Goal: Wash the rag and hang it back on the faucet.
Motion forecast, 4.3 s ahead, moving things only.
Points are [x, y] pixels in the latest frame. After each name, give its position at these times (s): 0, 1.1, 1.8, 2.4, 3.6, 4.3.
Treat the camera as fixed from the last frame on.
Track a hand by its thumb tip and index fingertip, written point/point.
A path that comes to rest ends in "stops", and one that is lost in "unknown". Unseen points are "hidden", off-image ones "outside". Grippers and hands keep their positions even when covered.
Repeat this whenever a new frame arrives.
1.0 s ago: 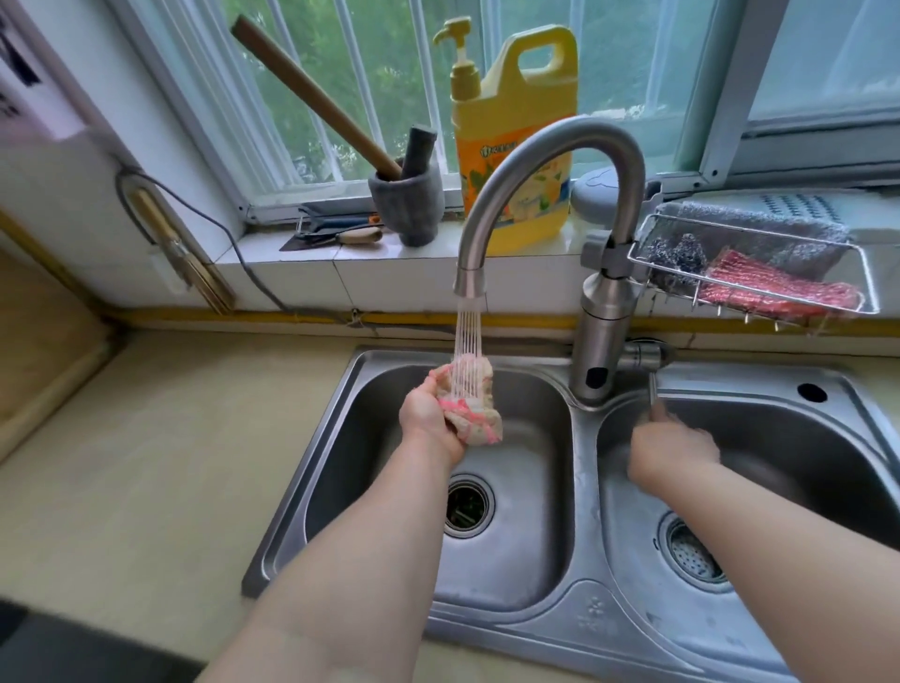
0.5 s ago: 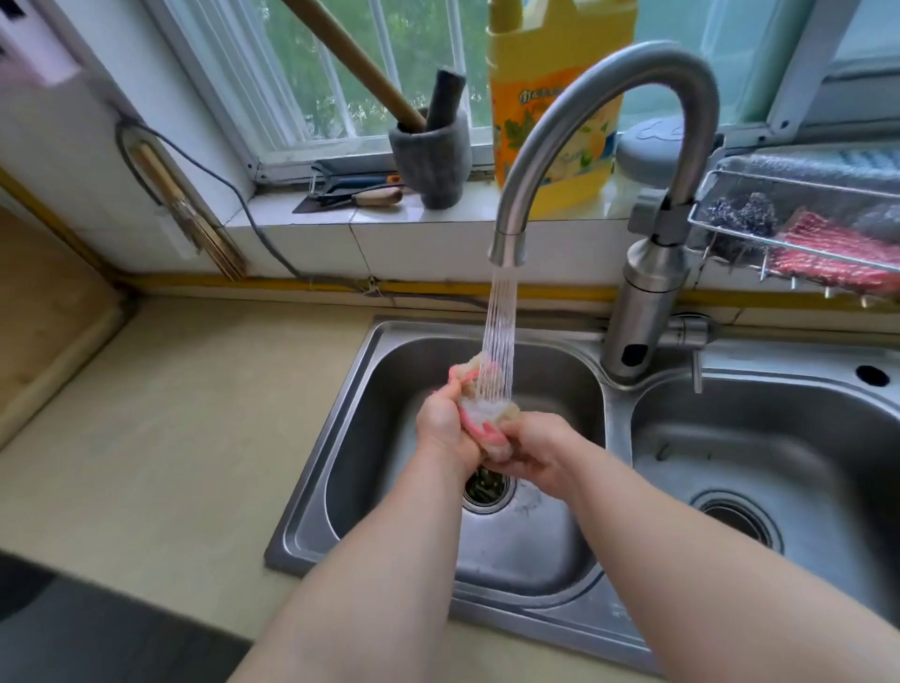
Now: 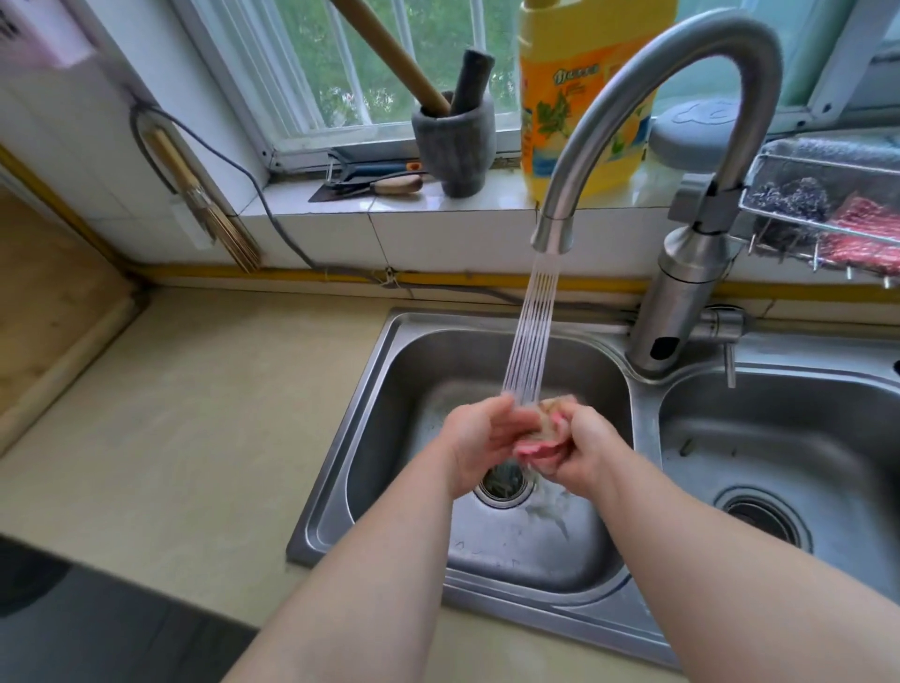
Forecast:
pink and white rag: [543, 432] [521, 401] [520, 417] [535, 428] [509, 397] [529, 399]
left hand: [513, 401]/[539, 420] [521, 435]/[527, 428] [472, 405]/[480, 406] [466, 404]/[478, 399] [503, 382]/[521, 377] [477, 370]/[546, 377]
right hand: [555, 397]/[542, 413] [502, 388]/[501, 394] [533, 377]/[508, 389] [528, 422]/[523, 412] [565, 387]/[552, 384] [597, 395]/[583, 389]

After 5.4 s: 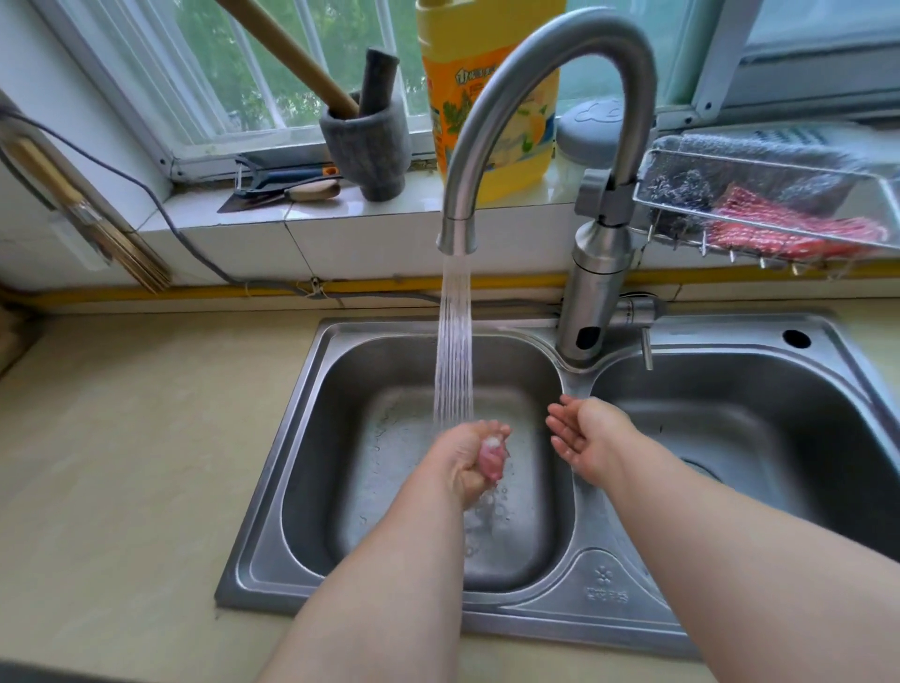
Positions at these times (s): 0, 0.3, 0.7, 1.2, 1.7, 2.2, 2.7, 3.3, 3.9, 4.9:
pink and white rag: [491, 458] [521, 433] [526, 437] [548, 428] [559, 415] [562, 410] [529, 411] [512, 410] [680, 268] [588, 102]
metal faucet lever handle: [647, 348] [647, 348] [647, 348] [648, 344] [650, 340] [655, 308] [660, 302] stops
left hand: [496, 434]/[501, 432] [512, 392]/[524, 408] [526, 408]/[533, 413] [570, 411]/[561, 409] [573, 402]/[569, 395] [579, 394]/[571, 393] [541, 386]/[545, 396] [507, 329]/[520, 333] [714, 129]/[713, 117] outside
right hand: [567, 409]/[554, 396] [630, 387]/[612, 378] [649, 363]/[631, 363] unknown

